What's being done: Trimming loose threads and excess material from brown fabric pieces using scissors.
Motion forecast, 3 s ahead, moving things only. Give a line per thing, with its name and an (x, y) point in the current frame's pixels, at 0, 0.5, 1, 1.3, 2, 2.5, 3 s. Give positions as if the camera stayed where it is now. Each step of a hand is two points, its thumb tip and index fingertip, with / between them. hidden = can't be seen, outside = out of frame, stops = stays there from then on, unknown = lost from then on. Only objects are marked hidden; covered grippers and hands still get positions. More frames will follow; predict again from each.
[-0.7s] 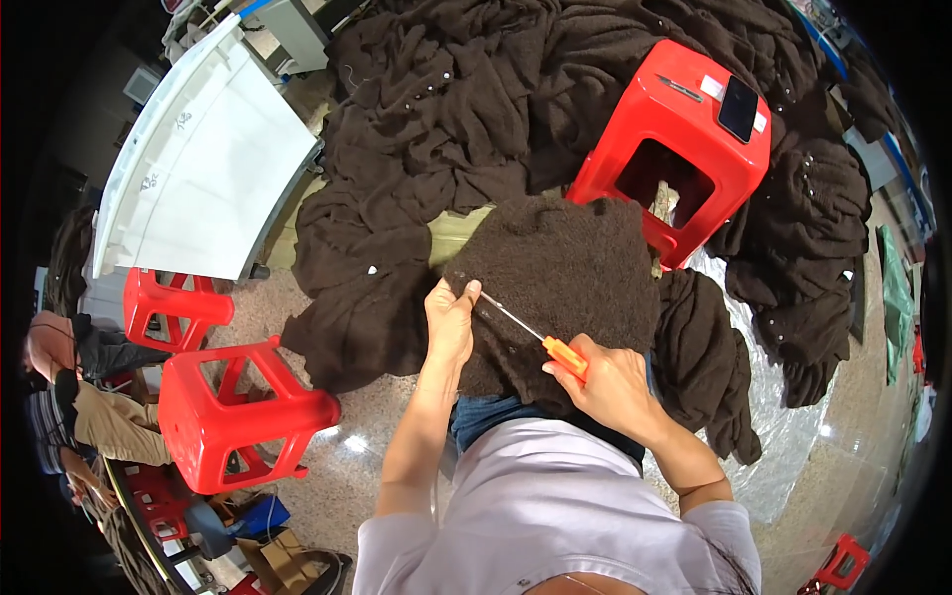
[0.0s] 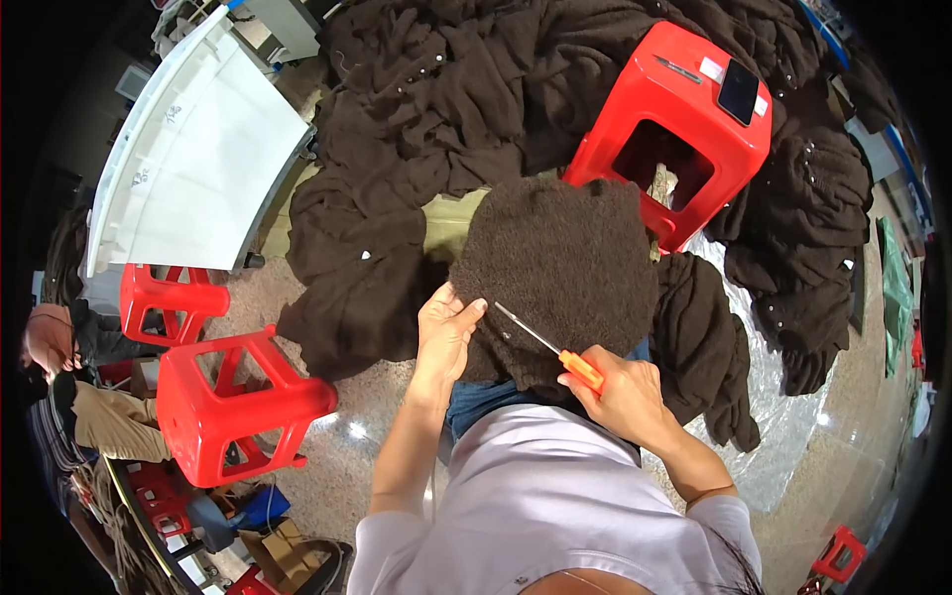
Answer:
orange-handled metal tool: (564, 357) (555, 359) (584, 360) (571, 346) (539, 350) (533, 354) (566, 327)
left hand: (484, 296)/(477, 269) (477, 310)/(472, 277) (497, 315)/(491, 293) (497, 334)/(471, 287) (481, 311)/(476, 287) (477, 315)/(468, 292) (512, 336)/(461, 278)
right hand: (564, 378)/(587, 369) (558, 383)/(582, 372) (582, 385)/(602, 374) (569, 374)/(590, 364) (549, 369)/(577, 362) (542, 379)/(567, 366) (576, 356)/(588, 334)

